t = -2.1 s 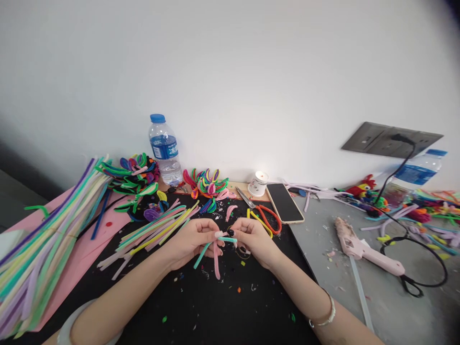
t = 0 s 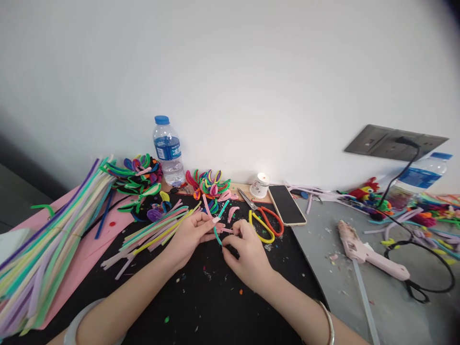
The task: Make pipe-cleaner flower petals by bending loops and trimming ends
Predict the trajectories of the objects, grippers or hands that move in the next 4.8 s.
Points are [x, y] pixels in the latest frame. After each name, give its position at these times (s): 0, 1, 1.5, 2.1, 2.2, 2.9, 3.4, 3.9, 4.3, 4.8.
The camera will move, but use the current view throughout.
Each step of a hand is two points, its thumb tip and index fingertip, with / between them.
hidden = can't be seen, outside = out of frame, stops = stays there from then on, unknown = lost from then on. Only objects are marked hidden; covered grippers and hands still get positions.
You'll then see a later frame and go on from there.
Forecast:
teal and pink pipe-cleaner petal: [216, 224] [224, 238] [225, 241] [225, 229] [225, 227] [225, 229] [226, 228] [224, 226] [223, 228] [227, 250]
left hand: [218, 219]/[216, 223] [227, 238]/[221, 244] [228, 243]/[222, 249] [221, 227]/[219, 229] [222, 226]/[219, 228] [224, 235]/[224, 226] [223, 229]/[221, 229] [222, 224]/[219, 222] [222, 224]/[220, 229] [227, 244]/[223, 252]
right hand: [228, 245]/[224, 246] [239, 223]/[241, 227] [236, 226]/[240, 228] [235, 226]/[239, 227] [236, 227]/[238, 227] [238, 224]/[242, 226] [238, 225]/[241, 228] [236, 225]/[239, 229] [237, 224]/[240, 231] [235, 233]/[233, 225]

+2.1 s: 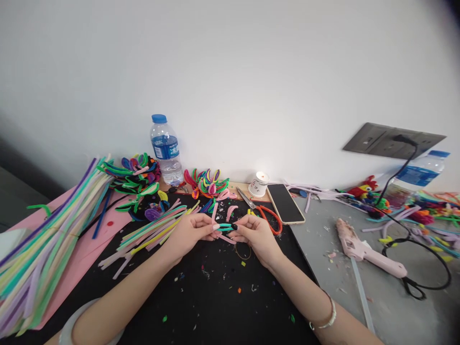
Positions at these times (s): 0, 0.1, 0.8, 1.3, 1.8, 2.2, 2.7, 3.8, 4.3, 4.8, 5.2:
teal and pink pipe-cleaner petal: [223, 228] [223, 226] [223, 228] [224, 227] [222, 225] [222, 227] [225, 249] [225, 229] [223, 217] [224, 219] [224, 221]
left hand: [219, 226]/[217, 228] [220, 225]/[217, 227] [222, 234]/[222, 225] [221, 228]/[219, 228] [220, 223]/[217, 221] [220, 223]/[218, 228] [226, 242]/[221, 251] [218, 222]/[218, 229] [216, 217]/[215, 219] [220, 222]/[216, 231] unknown
right hand: [233, 225]/[237, 226] [234, 226]/[236, 226] [236, 223]/[240, 225] [236, 224]/[239, 227] [235, 223]/[238, 228] [235, 223]/[238, 230] [233, 232]/[231, 224] [235, 225]/[245, 235] [231, 228]/[233, 238] [238, 223]/[243, 236] [234, 226]/[237, 228]

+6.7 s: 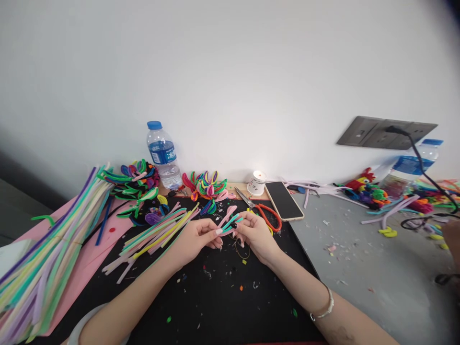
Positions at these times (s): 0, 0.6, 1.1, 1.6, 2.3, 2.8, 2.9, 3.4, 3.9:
left hand: [223, 230]/[220, 237] [223, 233]/[221, 239] [221, 232]/[226, 220] [220, 228]/[225, 216] [220, 225]/[227, 219] [219, 227]/[225, 220] [219, 226]/[225, 220] [218, 226]/[221, 220] [219, 227]/[221, 225]

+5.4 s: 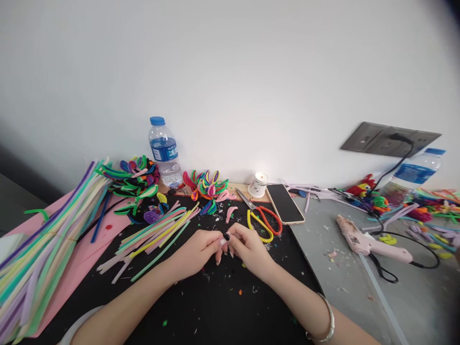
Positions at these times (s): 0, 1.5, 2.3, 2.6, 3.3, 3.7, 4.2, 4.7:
teal and pink pipe-cleaner petal: [224, 241] [227, 249] [225, 243] [226, 242] [228, 251] [229, 243] [223, 225] [213, 222]
scissors with red and yellow handles: [257, 212] [257, 212] [257, 212] [257, 212] [257, 212] [257, 212] [256, 212] [248, 217]
left hand: [225, 238]/[219, 260] [231, 250]/[226, 270] [223, 241]/[218, 258] [219, 243]/[219, 254] [231, 248]/[223, 270] [230, 240]/[227, 259] [222, 222]/[226, 230] [213, 215]/[214, 222]
right hand: [227, 235]/[229, 245] [232, 242]/[243, 256] [230, 235]/[236, 250] [230, 238]/[236, 246] [234, 245]/[236, 260] [235, 237]/[238, 247] [265, 226]/[264, 218] [243, 223]/[252, 223]

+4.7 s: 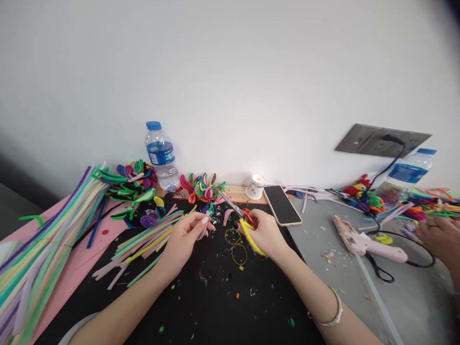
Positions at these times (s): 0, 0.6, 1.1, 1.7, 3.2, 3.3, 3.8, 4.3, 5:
teal and pink pipe-cleaner petal: [209, 225] [199, 220] [200, 222] [202, 230] [201, 218] [200, 219] [201, 223] [201, 238] [202, 224]
scissors with red and yellow handles: [245, 219] [234, 232] [234, 234] [238, 235] [232, 239] [232, 239] [236, 236] [237, 238] [237, 229]
left hand: [209, 218]/[211, 225] [202, 216]/[203, 221] [206, 219]/[209, 223] [208, 220]/[208, 230] [201, 218]/[205, 220] [201, 217]/[203, 221] [206, 219]/[203, 225] [207, 238]/[198, 243] [206, 220]/[205, 223]
right hand: [240, 226]/[249, 225] [228, 244]/[239, 235] [226, 245]/[240, 242] [233, 244]/[248, 242] [226, 244]/[241, 250] [226, 246]/[242, 251] [230, 244]/[244, 244] [232, 249]/[243, 241] [230, 248]/[238, 226]

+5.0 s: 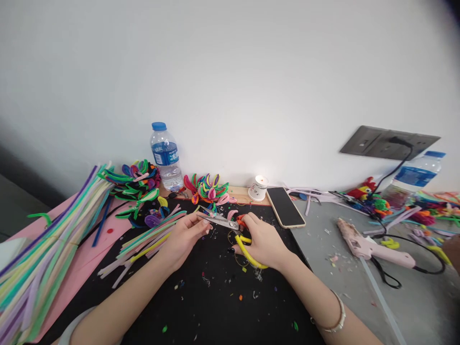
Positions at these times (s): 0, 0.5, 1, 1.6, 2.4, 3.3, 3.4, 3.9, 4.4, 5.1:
teal and pink pipe-cleaner petal: [206, 225] [206, 224] [206, 224] [209, 221] [227, 233] [225, 237] [225, 238] [225, 238] [226, 236] [223, 243]
scissors with red and yellow handles: [241, 230] [241, 232] [242, 233] [250, 218] [256, 214] stops
left hand: [210, 221]/[209, 224] [210, 220]/[209, 224] [211, 221]/[209, 227] [212, 219]/[213, 223] [225, 234]/[226, 232] [225, 235]/[227, 240] [225, 237]/[226, 243] [222, 235]/[221, 247] [220, 235]/[217, 247] [220, 236]/[209, 251]
right hand: [233, 249]/[241, 227] [233, 246]/[244, 234] [234, 245]/[246, 236] [249, 223]/[258, 226] [236, 232]/[245, 246] [233, 236]/[237, 248] [234, 238]/[238, 250] [235, 237]/[239, 250] [235, 235]/[240, 248] [233, 242]/[239, 255]

